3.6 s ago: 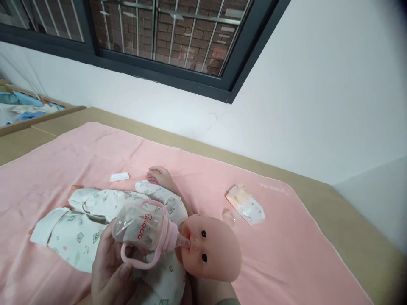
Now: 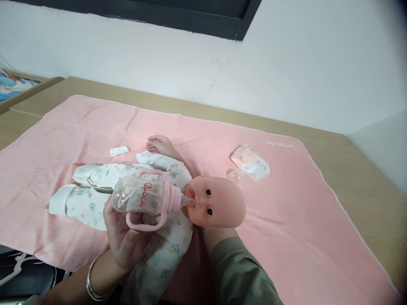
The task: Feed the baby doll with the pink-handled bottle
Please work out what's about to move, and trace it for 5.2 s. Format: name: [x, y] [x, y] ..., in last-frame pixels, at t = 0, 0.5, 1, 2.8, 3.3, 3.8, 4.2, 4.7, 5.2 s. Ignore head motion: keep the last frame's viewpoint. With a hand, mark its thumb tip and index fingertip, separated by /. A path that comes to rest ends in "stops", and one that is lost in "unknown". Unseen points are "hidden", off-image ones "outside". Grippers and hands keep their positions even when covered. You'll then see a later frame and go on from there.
right hand: [177, 202]/[184, 203] [179, 201]/[193, 206] [179, 199]/[190, 204] [178, 199]/[184, 203] [179, 199]/[183, 201] [179, 199]/[181, 199] [178, 201]/[180, 200] [178, 199]/[184, 203] [178, 200]/[183, 200]

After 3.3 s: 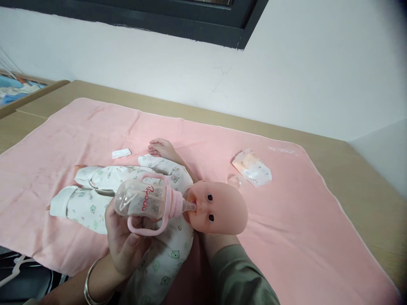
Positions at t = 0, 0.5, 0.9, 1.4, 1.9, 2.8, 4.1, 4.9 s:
right hand: [180, 203]/[184, 205] [181, 203]/[182, 203] [179, 205]/[181, 204] [179, 204]/[185, 208] [179, 204]/[184, 204] [180, 203]/[181, 203] [180, 203]/[177, 195] [182, 204]/[179, 199]

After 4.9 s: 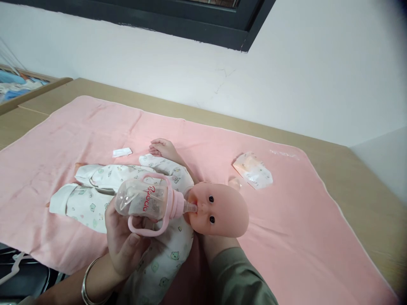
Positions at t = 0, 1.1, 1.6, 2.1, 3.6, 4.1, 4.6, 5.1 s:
right hand: [182, 205]/[179, 200] [183, 204]/[179, 197] [183, 204]/[181, 201] [182, 204]/[180, 204] [182, 204]/[185, 208] [182, 205]/[182, 202] [183, 203]/[187, 207] [182, 206]/[186, 209]

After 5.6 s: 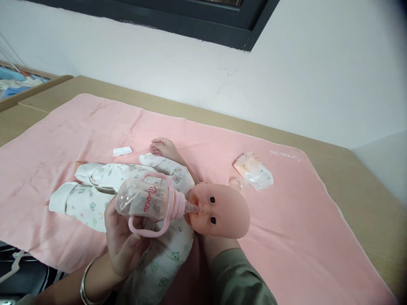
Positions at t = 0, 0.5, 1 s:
right hand: [182, 205]/[184, 202] [183, 203]/[189, 209] [185, 206]/[182, 197]

